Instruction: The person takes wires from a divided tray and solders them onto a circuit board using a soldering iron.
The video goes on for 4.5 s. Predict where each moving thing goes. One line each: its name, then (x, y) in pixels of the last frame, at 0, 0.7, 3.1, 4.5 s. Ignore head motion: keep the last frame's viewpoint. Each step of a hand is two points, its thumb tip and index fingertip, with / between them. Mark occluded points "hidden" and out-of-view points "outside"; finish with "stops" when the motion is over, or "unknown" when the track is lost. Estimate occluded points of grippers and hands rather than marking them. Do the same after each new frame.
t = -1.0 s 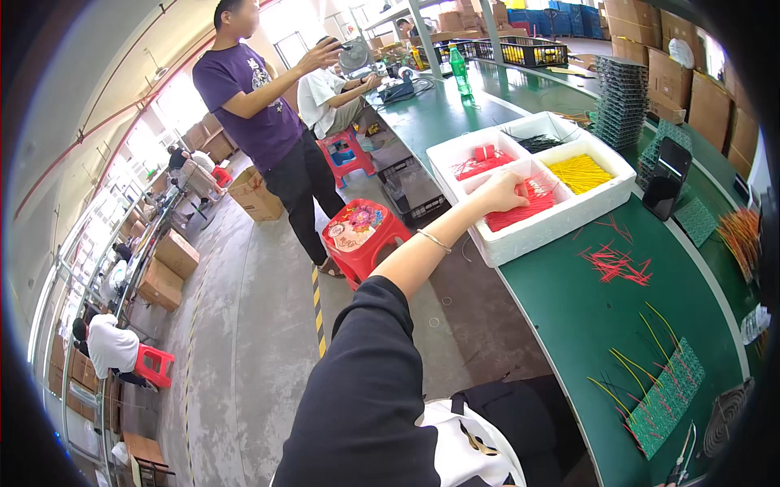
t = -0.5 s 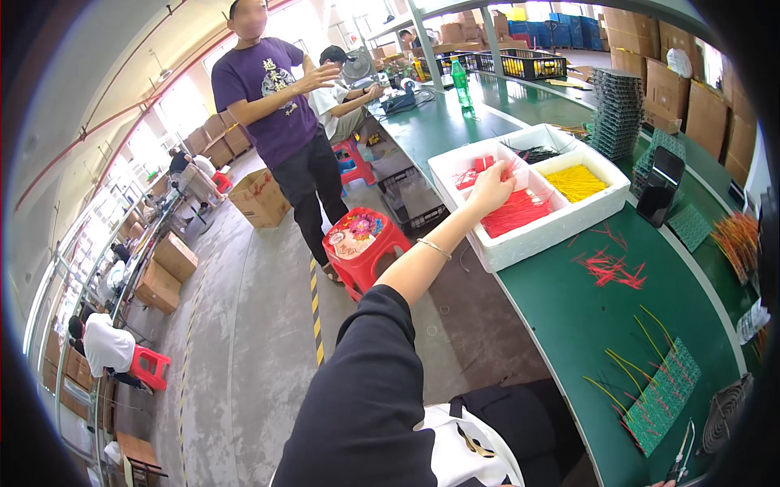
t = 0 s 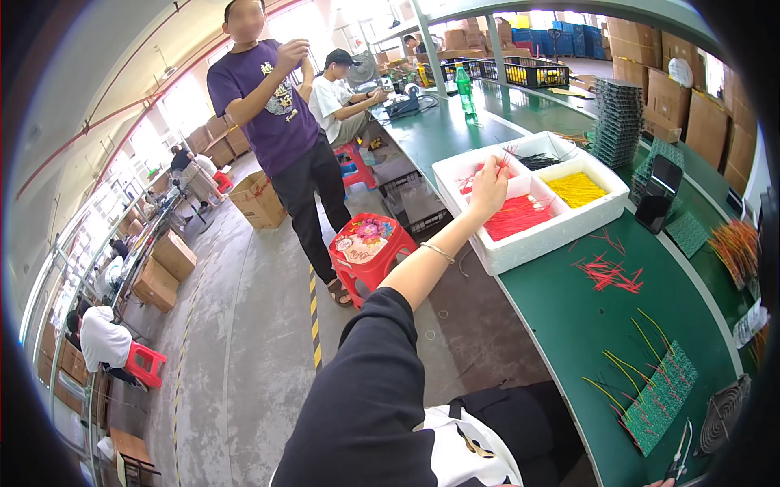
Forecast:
small bunch of red wires: (501, 168) (489, 163) (585, 269) (651, 307)
left hand: (505, 170)/(503, 169) (496, 160)/(497, 164) (592, 282)/(586, 282) (647, 322)/(647, 321)

